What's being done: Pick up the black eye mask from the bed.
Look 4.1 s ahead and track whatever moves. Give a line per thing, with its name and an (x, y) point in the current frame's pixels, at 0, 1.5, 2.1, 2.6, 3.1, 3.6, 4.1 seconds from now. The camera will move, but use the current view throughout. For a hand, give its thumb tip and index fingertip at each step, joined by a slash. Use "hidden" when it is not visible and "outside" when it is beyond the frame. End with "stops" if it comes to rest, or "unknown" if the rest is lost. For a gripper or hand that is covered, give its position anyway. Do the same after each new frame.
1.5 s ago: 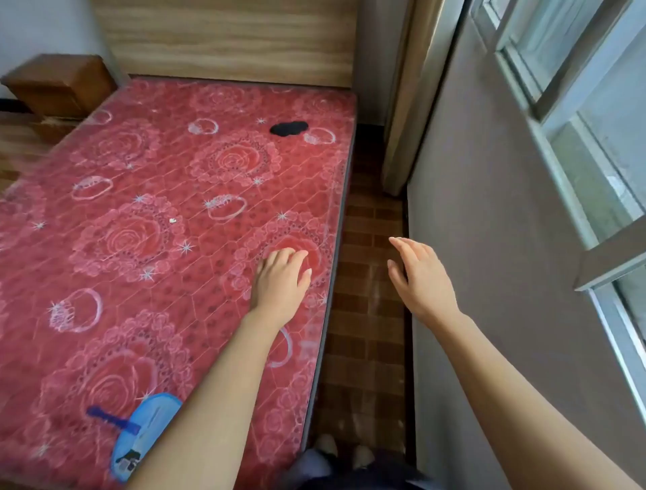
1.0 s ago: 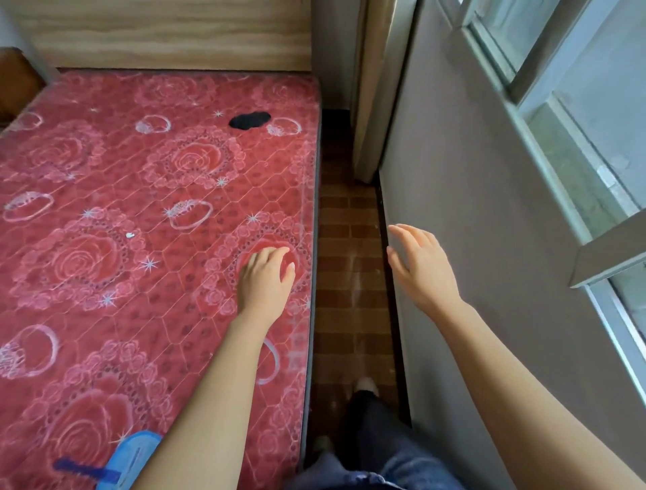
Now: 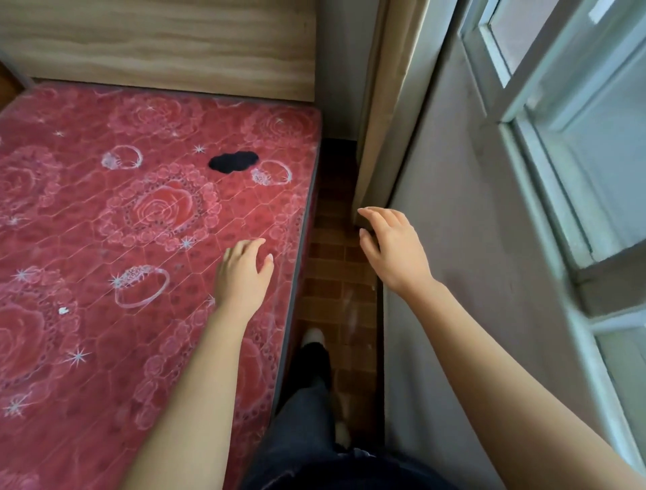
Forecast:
left hand: (268, 253)/(262, 239) (227, 98)/(211, 91) (227, 118)/(213, 112) (230, 167)/(214, 158) (242, 192)/(218, 186) stops
right hand: (364, 230)/(361, 210) (263, 66)/(253, 64) (256, 85)/(247, 81) (253, 135)/(246, 130) (250, 162)/(241, 154) (243, 171)/(240, 161) (246, 172)/(248, 160)

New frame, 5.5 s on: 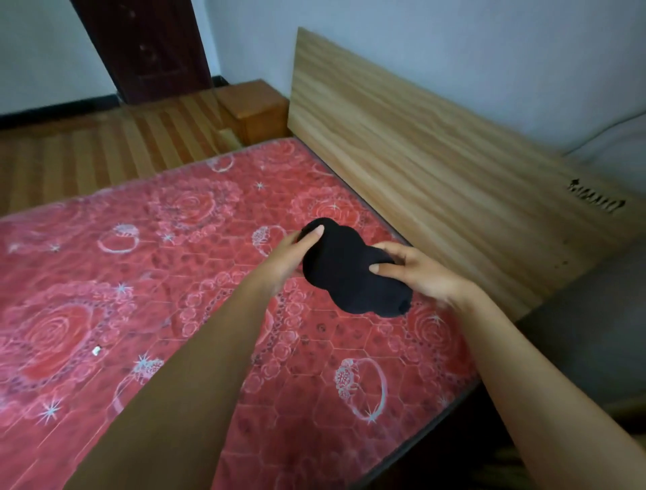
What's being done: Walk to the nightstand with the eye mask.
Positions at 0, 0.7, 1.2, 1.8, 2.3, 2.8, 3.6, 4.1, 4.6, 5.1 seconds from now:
black eye mask: (353, 269) (350, 284) (347, 265) (355, 267) (354, 274) (340, 279) (299, 277) (277, 290) (117, 385) outside
left hand: (322, 227)/(319, 230) (310, 252)/(312, 245) (321, 244)/(328, 235) (337, 251)/(340, 246) (339, 255)/(334, 249) (318, 263)/(316, 259) (253, 274)/(263, 272) (251, 287)/(252, 284) (67, 397)/(73, 396) outside
right hand: (369, 266)/(357, 256) (397, 303)/(379, 294) (384, 269)/(390, 243) (376, 247)/(358, 249) (361, 261)/(346, 254) (349, 280)/(345, 260) (312, 298)/(313, 286) (288, 307)/(289, 295) (155, 371)/(149, 332) outside

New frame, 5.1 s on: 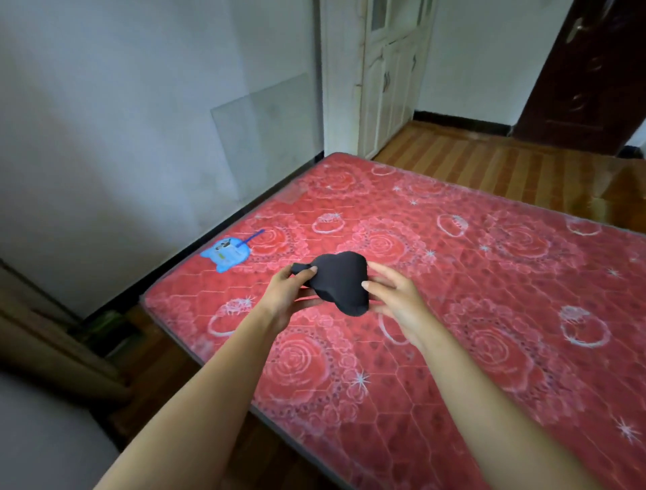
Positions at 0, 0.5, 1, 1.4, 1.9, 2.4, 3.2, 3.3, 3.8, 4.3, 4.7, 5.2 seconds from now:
black eye mask: (337, 280) (279, 284) (224, 292) (152, 284) (81, 242) (81, 195) (145, 146) (149, 142) (166, 131) (193, 125) (239, 112) (274, 98)
left hand: (317, 269)/(318, 268) (256, 276)/(258, 274) (200, 291)/(201, 290) (127, 284)/(129, 285) (59, 242)/(60, 241) (65, 193)/(67, 194) (138, 142)/(143, 143) (143, 137)/(147, 137) (162, 125)/(167, 127) (190, 119)/(196, 122) (236, 108)/(240, 112) (272, 94)/(275, 97)
right hand: (363, 284)/(365, 261) (306, 276)/(301, 264) (249, 283)/(242, 269) (172, 273)/(171, 260) (96, 233)/(101, 223) (96, 189)/(98, 183) (152, 145)/(156, 140) (155, 141)/(161, 137) (168, 131)/(175, 129) (194, 124)/(202, 122) (243, 111)/(247, 109) (277, 97)/(282, 96)

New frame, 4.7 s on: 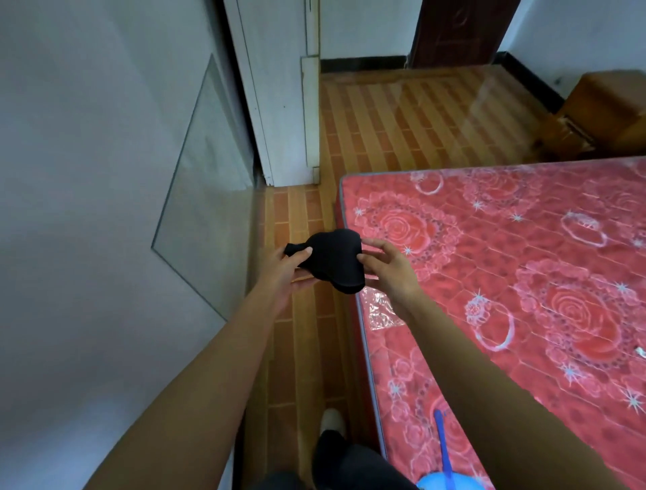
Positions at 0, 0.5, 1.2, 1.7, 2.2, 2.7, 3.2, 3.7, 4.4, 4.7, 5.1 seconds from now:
black eye mask: (332, 258) (324, 162) (321, 84) (360, 41) (413, 31) (442, 27) (463, 27) (522, 18) (583, 8) (599, 10) (626, 11)
left hand: (313, 249)/(309, 245) (309, 153)/(307, 154) (311, 75)/(311, 79) (353, 32)/(353, 32) (409, 25)/(410, 27) (442, 21)/(443, 21) (463, 21)/(464, 25) (522, 10)/(523, 10) (582, 4)/(583, 3) (598, 4)/(598, 7) (624, 7)/(624, 6)
right hand: (361, 256)/(360, 243) (344, 159)/(346, 151) (336, 80)/(339, 77) (377, 42)/(378, 40) (423, 35)/(425, 31) (446, 30)/(452, 28) (466, 29)/(472, 25) (531, 21)/(534, 20) (592, 10)/(595, 10) (607, 10)/(610, 11) (634, 13)/(637, 14)

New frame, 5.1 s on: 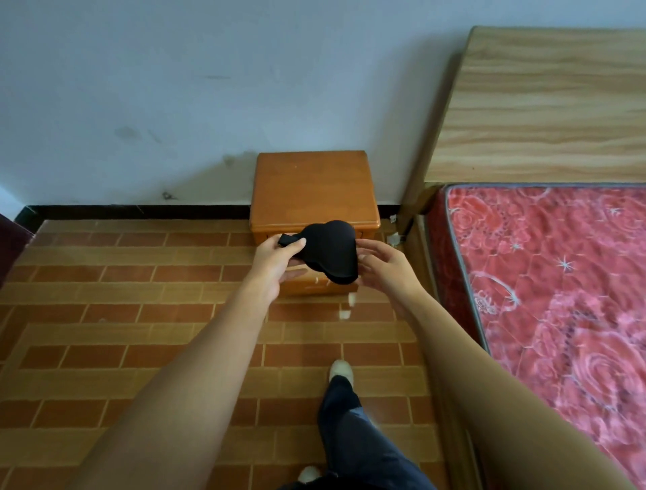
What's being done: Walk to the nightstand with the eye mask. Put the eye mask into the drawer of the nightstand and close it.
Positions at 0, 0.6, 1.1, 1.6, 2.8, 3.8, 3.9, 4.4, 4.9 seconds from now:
black eye mask: (327, 250) (351, 130) (334, 136) (328, 196) (313, 239) (312, 247) stops
left hand: (305, 242)/(300, 238) (324, 170)/(321, 169) (314, 183)/(311, 183) (314, 236)/(312, 237) (305, 265)/(308, 262) (303, 270)/(304, 267) stops
right hand: (361, 256)/(353, 241) (369, 178)/(366, 169) (353, 190)/(351, 182) (342, 242)/(343, 234) (325, 267)/(326, 263) (329, 272)/(325, 269) stops

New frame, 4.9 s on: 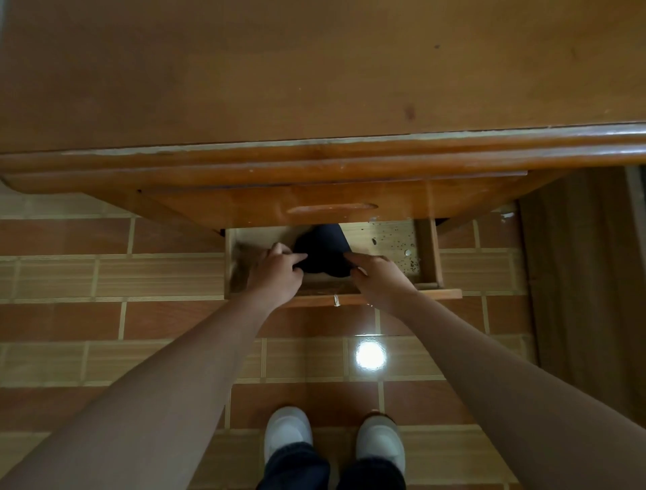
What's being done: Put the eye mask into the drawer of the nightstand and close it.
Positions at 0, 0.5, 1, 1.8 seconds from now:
black eye mask: (322, 251) (332, 252) (321, 231) (321, 231)
wooden nightstand drawer: (331, 276) (331, 276) (332, 269) (330, 238)
left hand: (296, 263)/(305, 250) (307, 265)/(308, 249) (307, 251)/(303, 235) (300, 232)/(296, 223)
right hand: (354, 265)/(343, 248) (396, 321)/(389, 310) (382, 310)/(375, 292) (379, 265)/(379, 239)

